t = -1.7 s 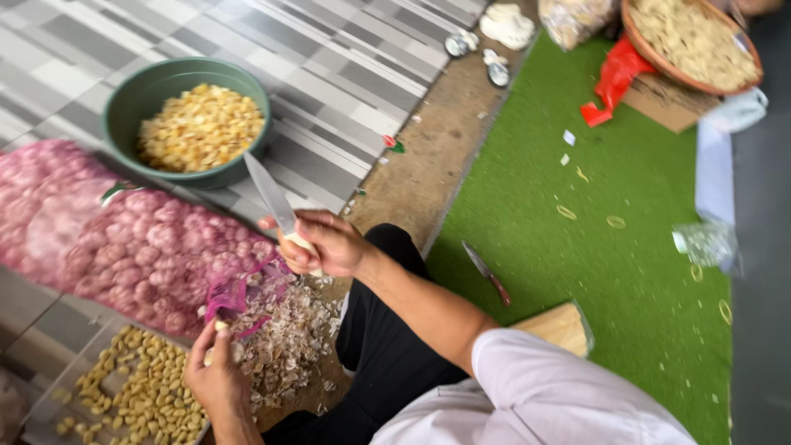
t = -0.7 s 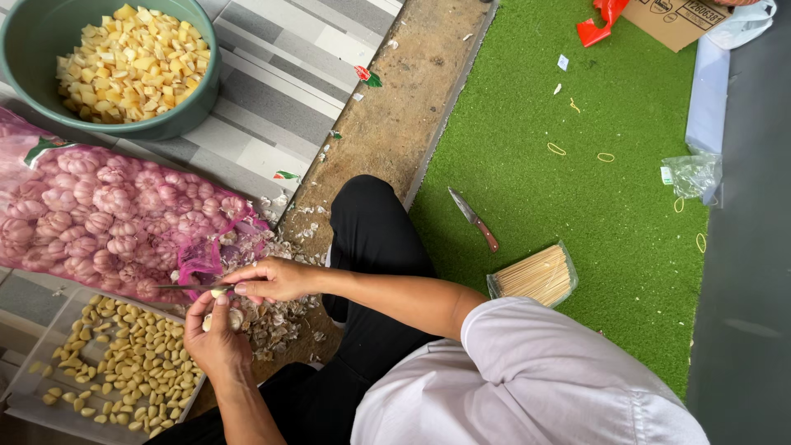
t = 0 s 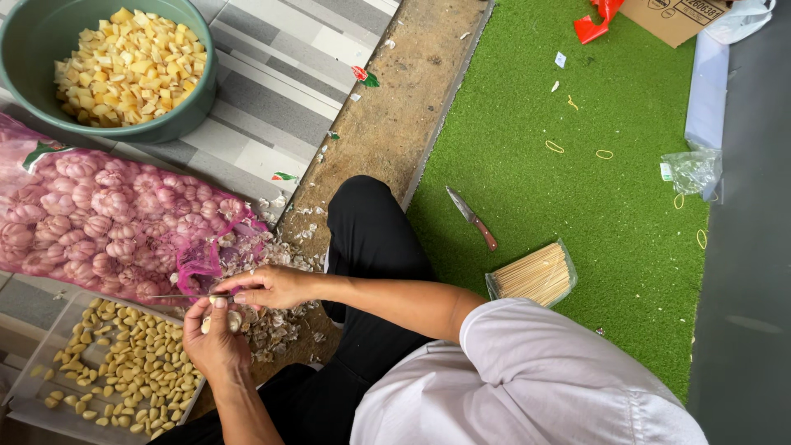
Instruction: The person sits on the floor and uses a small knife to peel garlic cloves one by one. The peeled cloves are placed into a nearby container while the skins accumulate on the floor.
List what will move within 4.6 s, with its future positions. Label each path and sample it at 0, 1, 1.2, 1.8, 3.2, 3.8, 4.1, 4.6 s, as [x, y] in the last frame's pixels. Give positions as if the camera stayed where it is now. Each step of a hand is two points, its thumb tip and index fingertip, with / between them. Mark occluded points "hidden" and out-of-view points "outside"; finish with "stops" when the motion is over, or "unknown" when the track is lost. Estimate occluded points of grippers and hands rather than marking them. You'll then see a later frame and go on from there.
white-handled knife: [210, 294] [214, 285] [218, 278] [210, 277] [225, 279] [238, 258] [255, 264] [260, 238]
handful of garlic cloves: [219, 308] [221, 295] [225, 291] [220, 287] [222, 295] [185, 315] [186, 338] [221, 299]
left hand: [221, 301]/[209, 298] [224, 289]/[214, 281] [223, 285]/[214, 278] [220, 281]/[212, 277] [224, 289]/[216, 283] [191, 314]/[172, 309] [157, 336]/[162, 331] [225, 288]/[211, 287]
right hand: [239, 303]/[213, 292] [245, 289]/[221, 283] [246, 286]/[222, 277] [246, 280]/[221, 274] [250, 286]/[231, 276] [261, 267]/[245, 257] [273, 263]/[283, 268] [274, 251]/[264, 239]

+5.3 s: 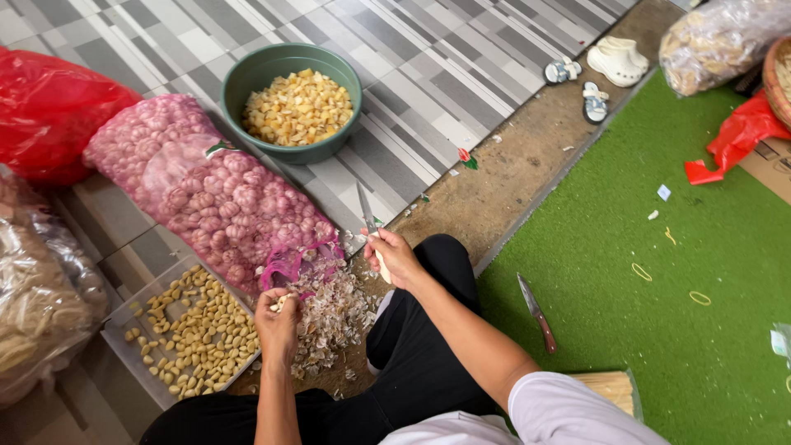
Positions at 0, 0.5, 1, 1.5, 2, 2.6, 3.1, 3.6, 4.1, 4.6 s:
white-handled knife: [373, 232] [461, 173] [483, 203] [373, 215] [462, 149] [549, 113] [412, 210] [304, 287] [297, 298] [298, 304]
left hand: [295, 298]/[289, 294] [283, 293]/[284, 291] [271, 290]/[279, 300] [264, 295]/[270, 293] [271, 292]/[278, 286] [278, 297]/[282, 290] [284, 296]/[283, 286] [288, 304]/[285, 297] stops
right hand: [370, 237]/[358, 231] [457, 190]/[469, 171] [476, 213]/[479, 204] [366, 225]/[356, 227] [460, 171]/[455, 174] [537, 112]/[531, 99] [343, 235]/[346, 244] [312, 300]/[304, 308] [309, 309]/[299, 300] [308, 308]/[297, 300]

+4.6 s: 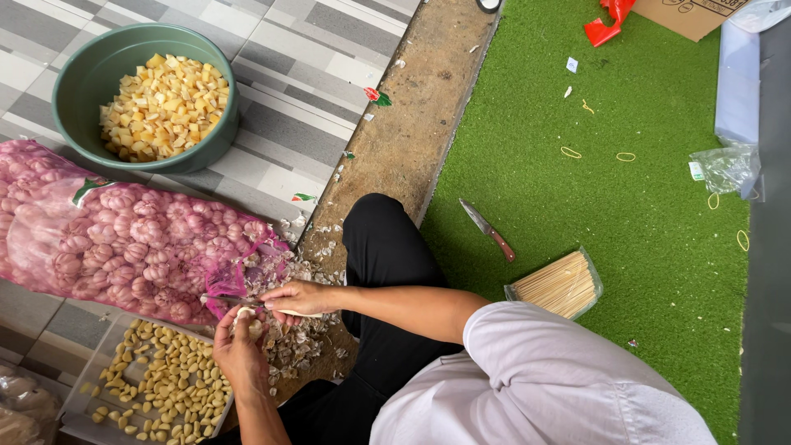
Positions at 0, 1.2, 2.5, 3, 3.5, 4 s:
white-handled knife: [260, 305] [242, 303] [255, 288] [241, 313] stops
handful of garlic cloves: [247, 319] [244, 322] [221, 329] [245, 337] [237, 327] [242, 318]
left hand: [242, 313]/[240, 307] [240, 317]/[237, 307] [216, 330]/[209, 324] [231, 323]/[233, 320] [233, 322]/[225, 312] [240, 319]/[233, 309]
right hand: [271, 306]/[259, 301] [265, 308]/[250, 300] [260, 290]/[246, 289] [254, 313]/[236, 309] stops

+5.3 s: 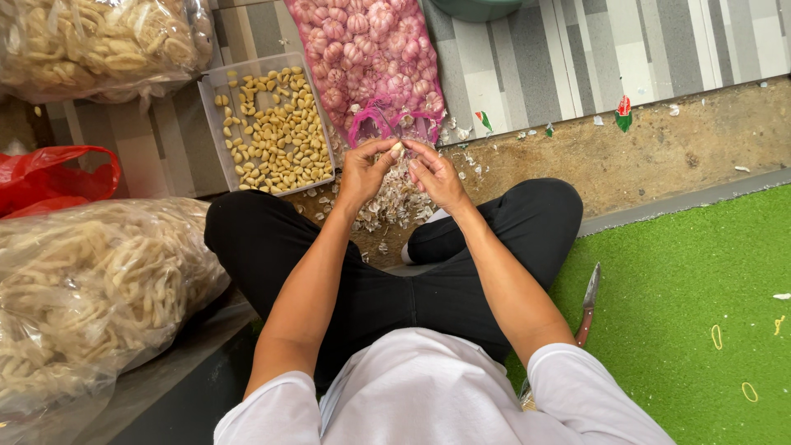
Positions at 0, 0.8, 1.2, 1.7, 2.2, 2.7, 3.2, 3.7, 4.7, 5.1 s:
white-handled knife: [405, 147] [407, 147] [404, 144] [411, 153] [415, 151] [416, 144] [411, 148] [425, 139] [406, 143] [406, 143]
right hand: [411, 164]/[404, 143] [414, 165]/[407, 148] [414, 165]/[407, 147] [415, 161]/[412, 153] [417, 159]/[415, 159] [422, 153]/[419, 151] [419, 157]/[415, 157] [426, 151]/[420, 139] [415, 162]/[408, 144] [415, 162]/[408, 141]

